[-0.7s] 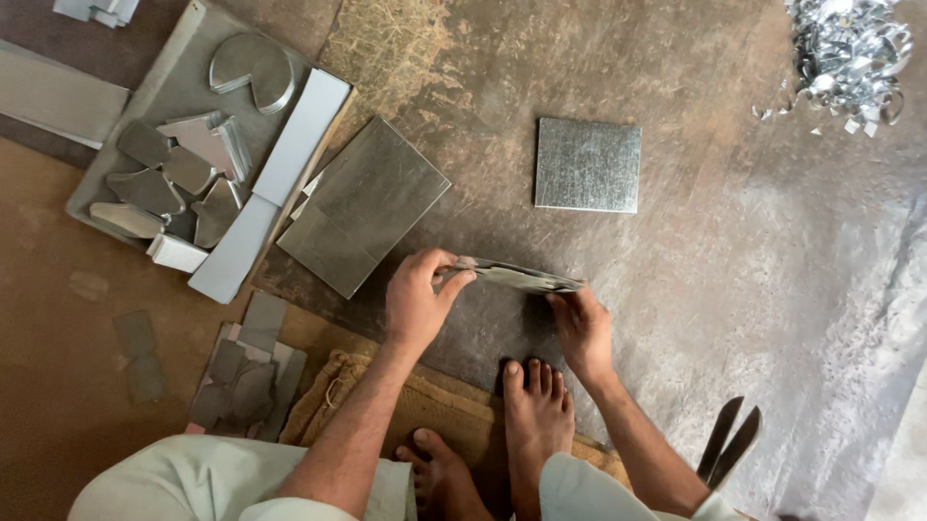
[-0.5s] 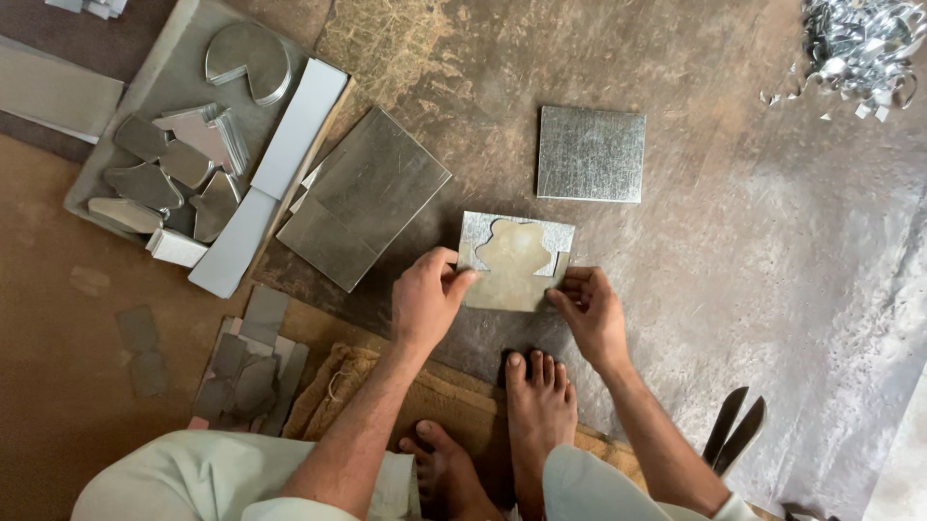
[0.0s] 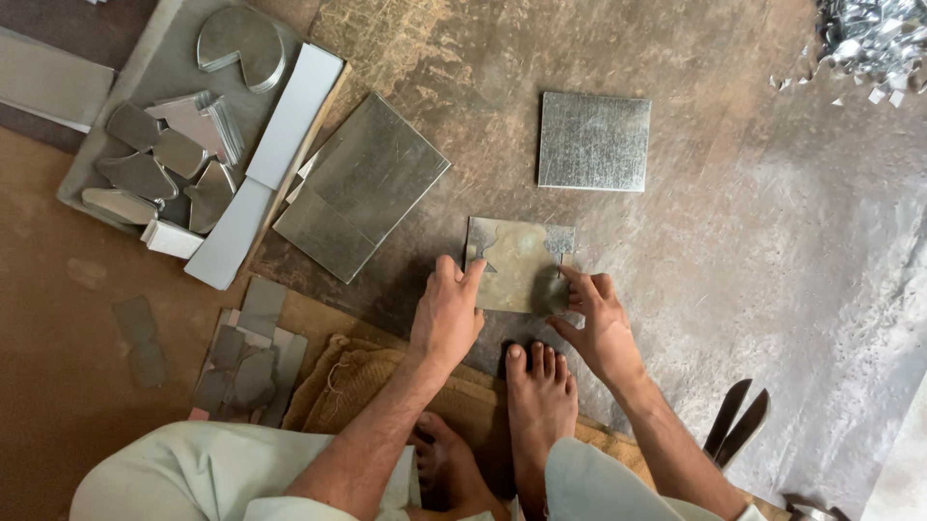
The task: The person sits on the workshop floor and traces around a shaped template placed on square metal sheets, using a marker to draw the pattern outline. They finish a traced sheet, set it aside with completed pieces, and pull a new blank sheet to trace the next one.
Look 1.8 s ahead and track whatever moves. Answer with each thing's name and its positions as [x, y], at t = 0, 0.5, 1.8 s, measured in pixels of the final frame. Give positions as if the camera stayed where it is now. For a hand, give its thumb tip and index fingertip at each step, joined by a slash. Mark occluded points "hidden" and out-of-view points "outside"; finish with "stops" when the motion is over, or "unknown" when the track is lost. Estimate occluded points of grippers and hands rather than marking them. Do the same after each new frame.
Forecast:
left hand: [477, 316]/[479, 266] [483, 331]/[484, 290] [489, 307]/[490, 290]
right hand: [552, 323]/[563, 269] [558, 331]/[556, 293] [561, 324]/[556, 293]

